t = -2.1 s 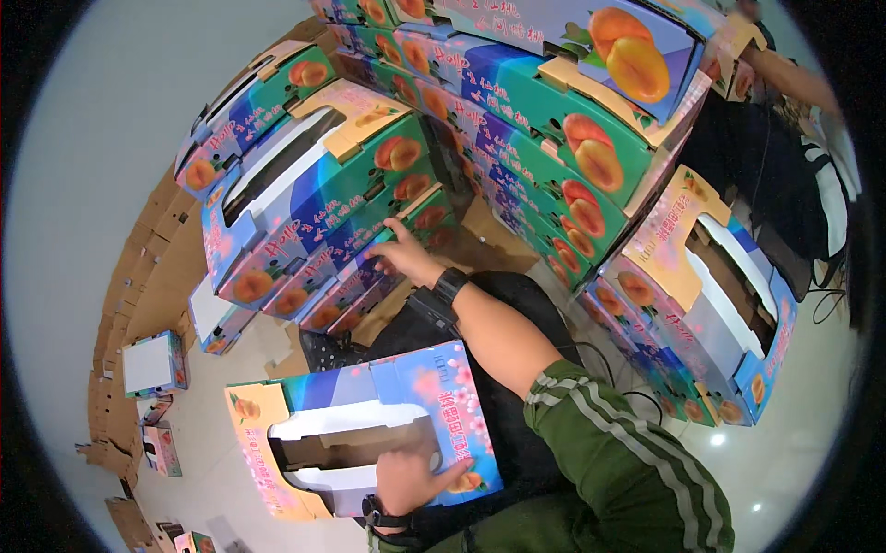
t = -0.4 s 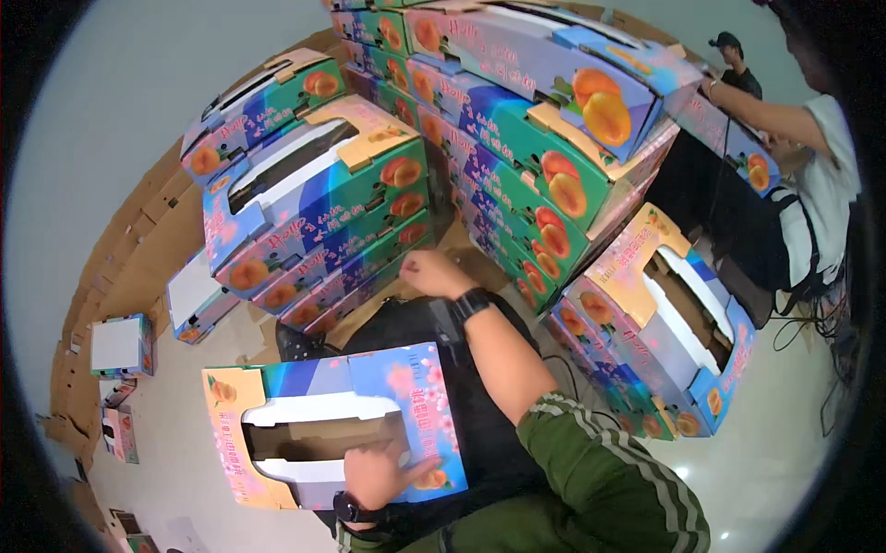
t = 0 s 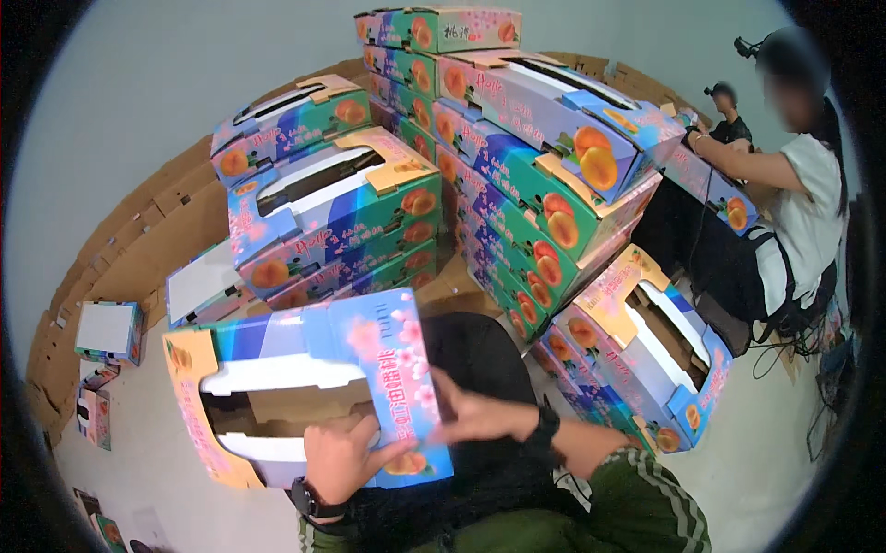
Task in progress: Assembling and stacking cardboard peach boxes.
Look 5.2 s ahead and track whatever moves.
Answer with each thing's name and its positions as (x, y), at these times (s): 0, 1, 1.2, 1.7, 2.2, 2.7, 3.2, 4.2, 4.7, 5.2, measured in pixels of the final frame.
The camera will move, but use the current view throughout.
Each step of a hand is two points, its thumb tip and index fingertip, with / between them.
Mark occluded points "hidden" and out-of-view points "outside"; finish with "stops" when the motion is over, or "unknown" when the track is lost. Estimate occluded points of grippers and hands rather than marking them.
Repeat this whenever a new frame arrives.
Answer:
peach-print cardboard box: (307, 391) (563, 57) (550, 62) (556, 66) stops
peach-print cardboard box: (205, 288) (205, 288) (205, 288) (205, 288) (205, 288) (205, 288) (205, 288) (205, 288) (205, 288) (190, 305)
left hand: (412, 444)/(375, 437) (383, 416)/(377, 419) (383, 418)/(376, 420) (380, 420)/(374, 421) (379, 420)/(373, 424) (380, 421)/(373, 423) (374, 426)/(368, 427) (243, 306)/(231, 277) (249, 323)/(240, 302) (212, 373)/(212, 356)
right hand: (425, 430)/(422, 361) (670, 58)/(637, 83) (661, 49)/(633, 88) (656, 65)/(672, 78) (555, 204)/(546, 164) (555, 193)/(549, 171) (560, 195)/(556, 183) outside outside outside/(599, 550)

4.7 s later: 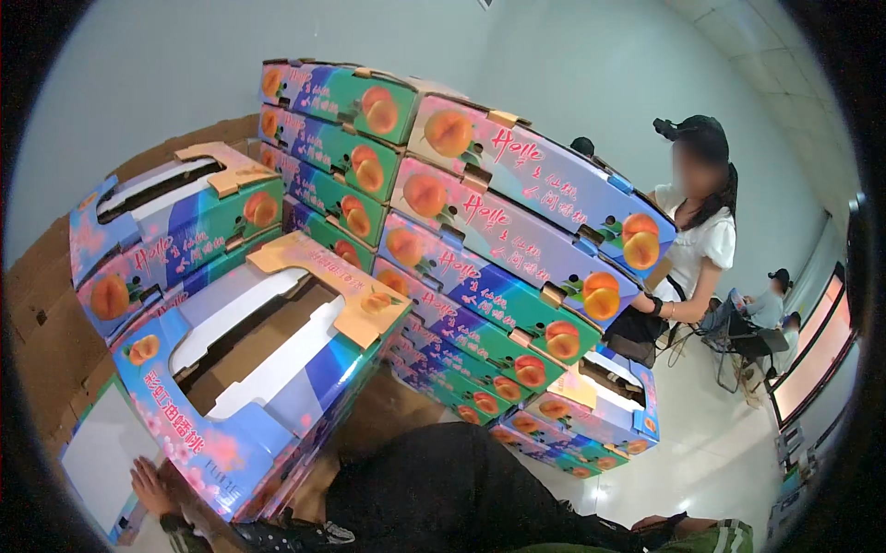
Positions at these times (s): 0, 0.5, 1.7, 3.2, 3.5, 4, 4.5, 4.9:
peach-print cardboard box: (111, 463) (126, 518) hidden (432, 469) (534, 270) (633, 193) (567, 208) (626, 172)
left hand: (159, 481)/(138, 457) outside/(153, 541) unknown
right hand: (635, 535)/(629, 531) (617, 537)/(612, 535) (589, 484)/(591, 480) (582, 439)/(546, 401) (675, 387)/(648, 360) (729, 293)/(707, 275) (709, 270)/(678, 254) (729, 244)/(704, 221)

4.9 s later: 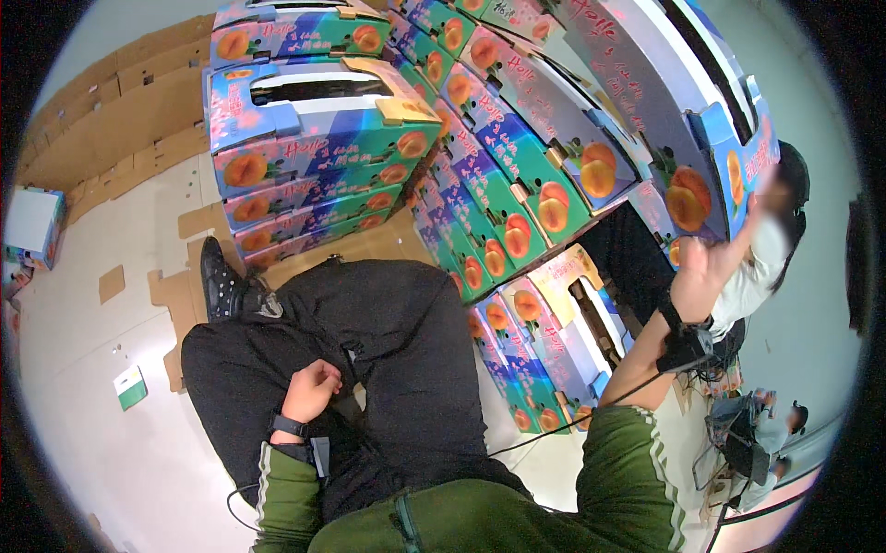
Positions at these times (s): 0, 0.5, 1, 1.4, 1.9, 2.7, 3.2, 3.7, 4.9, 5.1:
peach-print cardboard box: (551, 118) (551, 118) (551, 118) (551, 118) (567, 114) (582, 162) (527, 165) (472, 184) (558, 116) (563, 124)
peach-print cardboard box: (671, 111) (539, 123) (329, 301) (341, 340) (356, 351) (358, 353) (353, 361) (354, 366) (358, 350) (356, 348)
left hand: (334, 376)/(336, 377) (317, 362)/(320, 361) (126, 429)/(135, 383) (227, 426)/(232, 398) (258, 416)/(252, 388) stops
right hand: (750, 198)/(732, 172) (700, 244)/(674, 214) (528, 293)/(490, 263) (547, 251)/(553, 222) (586, 156)/(619, 119) (664, 245)/(672, 186) (643, 286)/(658, 210) (606, 232)/(597, 176) (604, 155)/(632, 155) (621, 188)/(661, 154)

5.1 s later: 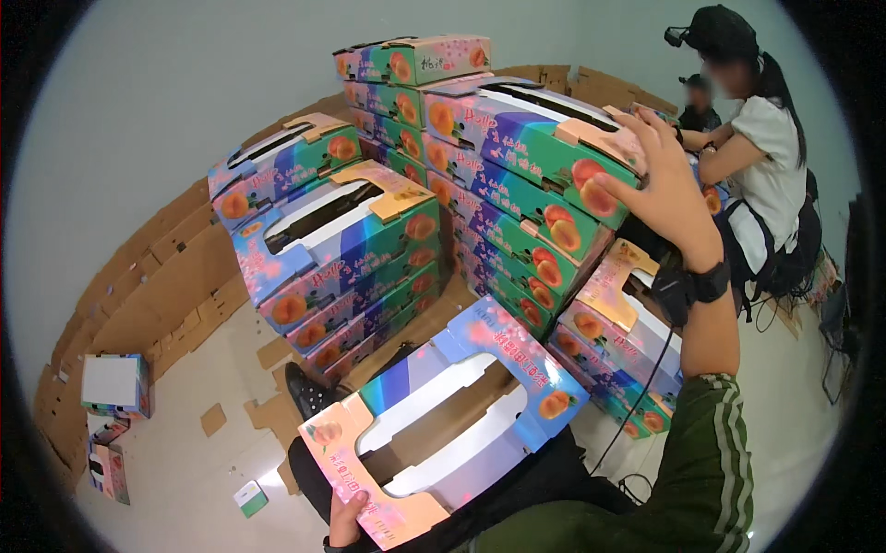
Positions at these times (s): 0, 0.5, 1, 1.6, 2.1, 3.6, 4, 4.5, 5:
peach-print cardboard box: (443, 419) (443, 425) (435, 427) (430, 408) (340, 213) (303, 266) (307, 207) (311, 207) (319, 208)
left hand: (363, 494)/(355, 474) (356, 497)/(353, 480) (352, 506)/(349, 488) (296, 510)/(288, 494) (195, 342)/(216, 318) (226, 358)/(229, 322) (163, 275)/(188, 256) (247, 307)/(207, 283) (271, 304)/(247, 291)
right hand: (603, 179)/(623, 119) (580, 190)/(626, 147) (597, 249)/(622, 215) (563, 426)/(545, 354) (461, 190)/(459, 173) (374, 285)/(367, 263) (390, 202)/(358, 224) (403, 196)/(411, 183) (410, 195)/(421, 184)

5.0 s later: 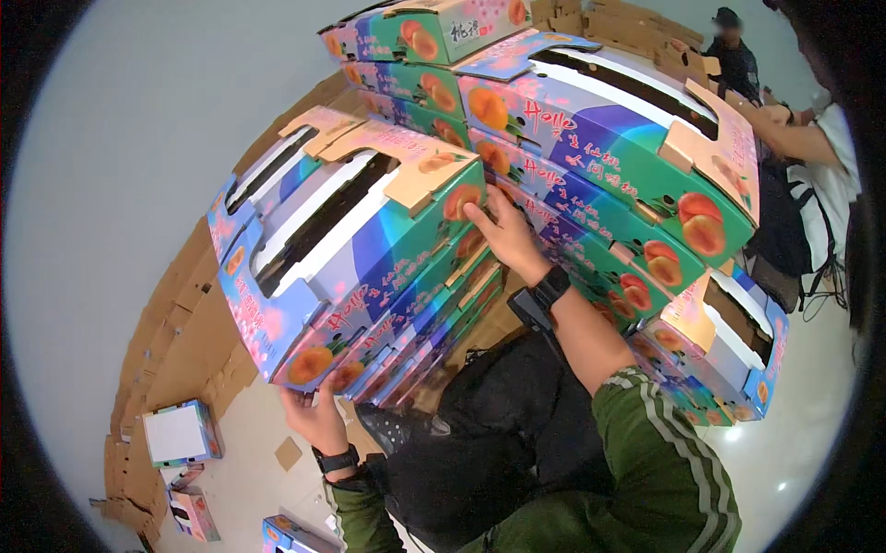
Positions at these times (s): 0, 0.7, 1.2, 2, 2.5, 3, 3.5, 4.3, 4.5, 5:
peach-print cardboard box: (298, 536) (298, 536) (298, 536) (298, 536) (298, 536) outside (264, 535) outside outside outside
left hand: (328, 372)/(296, 361) outside (455, 539)/(445, 540) outside (420, 465)/(410, 461) outside outside unknown
right hand: (464, 209)/(472, 186) (667, 465)/(668, 466) (680, 472)/(681, 473) (633, 467)/(649, 443) (504, 361)/(514, 351) (488, 377)/(496, 367) (493, 370)/(503, 363) (506, 481)/(467, 423) outside/(458, 498) (514, 530)/(505, 420)

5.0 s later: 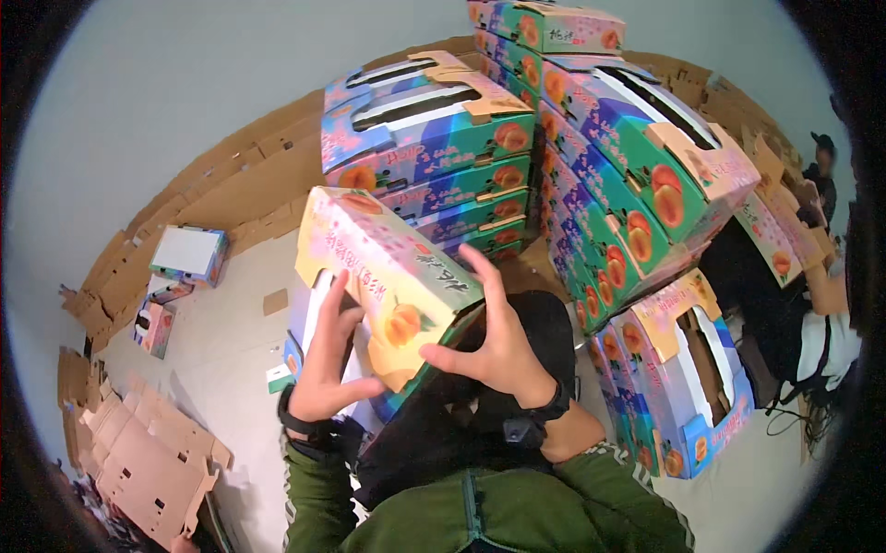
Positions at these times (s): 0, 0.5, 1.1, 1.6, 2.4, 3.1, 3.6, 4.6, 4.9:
peach-print cardboard box: (381, 304) (334, 224) (413, 90) (408, 83) (373, 188) (424, 369) (380, 389) (373, 358) (358, 362)
left hand: (370, 375)/(338, 278) (227, 423)/(211, 400) (294, 282)/(269, 239) (361, 174)/(315, 143) (241, 366)/(258, 330) (349, 457)/(338, 423) (338, 423)/(327, 416) (489, 366)/(482, 333) (489, 370)/(482, 337)
right hand: (425, 351)/(469, 251) (535, 173)/(510, 147) (529, 65)/(532, 80) (521, 76)/(540, 96) (574, 249)/(570, 218) (550, 399)/(562, 360) (491, 381)/(467, 315) (481, 361)/(483, 311) (479, 367)/(481, 318)

